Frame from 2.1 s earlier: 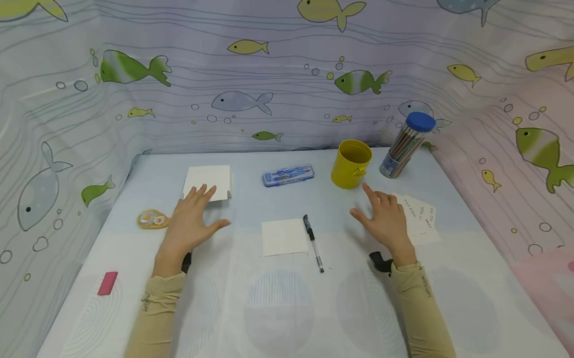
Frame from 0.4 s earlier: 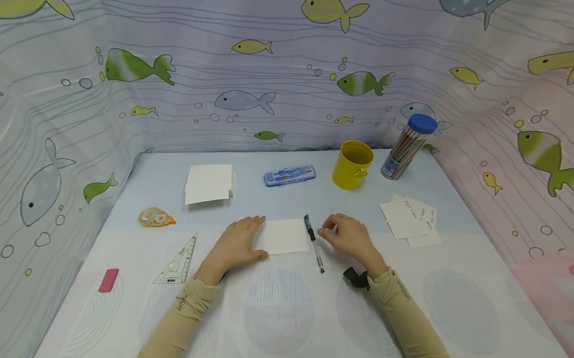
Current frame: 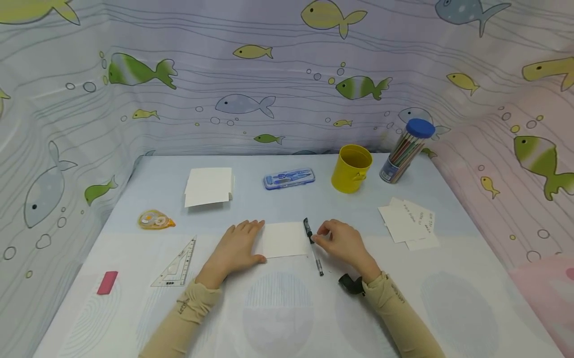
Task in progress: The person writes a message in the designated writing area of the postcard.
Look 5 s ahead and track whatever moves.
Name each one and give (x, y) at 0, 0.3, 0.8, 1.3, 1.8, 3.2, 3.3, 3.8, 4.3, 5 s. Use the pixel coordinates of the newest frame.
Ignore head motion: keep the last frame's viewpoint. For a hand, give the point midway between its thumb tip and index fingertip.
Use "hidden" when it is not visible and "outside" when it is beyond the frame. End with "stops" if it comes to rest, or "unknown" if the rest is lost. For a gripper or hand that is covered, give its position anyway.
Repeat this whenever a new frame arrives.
black gel pen with clear barrel: (315, 250) (314, 249) (315, 250) (319, 248) (319, 239) (306, 239) (306, 240) (305, 240) (306, 241) (304, 236)
black pen cap: (307, 226) (307, 226) (307, 226) (309, 225) (303, 227) (283, 238) (282, 239) stops
left hand: (259, 241) (258, 240) (257, 238) (257, 239) (258, 239) (280, 238) stops
right hand: (311, 239) (307, 238) (303, 236) (307, 234) (310, 240) (295, 241) (295, 243) (292, 243) (292, 244) (294, 240)

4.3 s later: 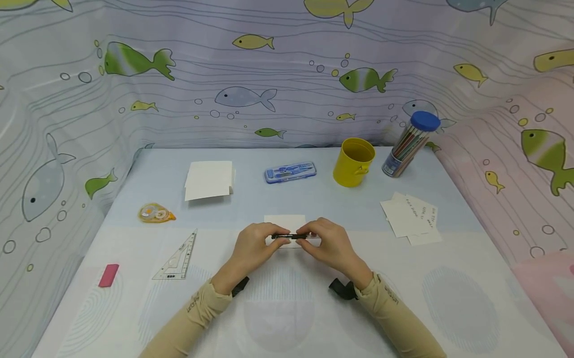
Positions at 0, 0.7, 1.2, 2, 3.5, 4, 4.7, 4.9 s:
black gel pen with clear barrel: (307, 237) (305, 232) (328, 219) (365, 198) (352, 204) (351, 203) (344, 210) (344, 210)
black pen cap: (281, 236) (279, 232) (215, 197) (228, 201) (238, 237) (238, 238) (236, 238) (235, 230)
left hand: (284, 239) (283, 236) (204, 200) (225, 202) (232, 226) (237, 230) (236, 226) (239, 223)

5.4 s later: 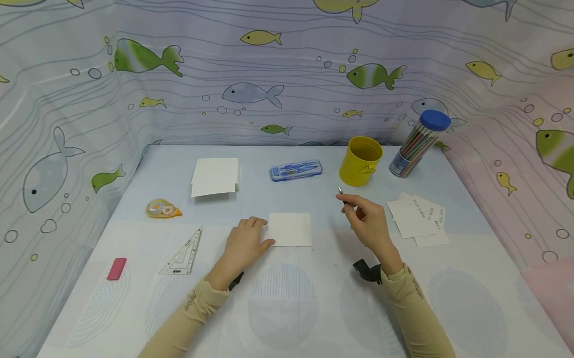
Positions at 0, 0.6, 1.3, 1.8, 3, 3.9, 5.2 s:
black gel pen with clear barrel: (348, 212) (343, 219) (308, 223) (317, 222) (311, 207) (296, 200) (290, 199)
right hand: (337, 202) (330, 206) (309, 212) (306, 212) (284, 209) (269, 207) (271, 208)

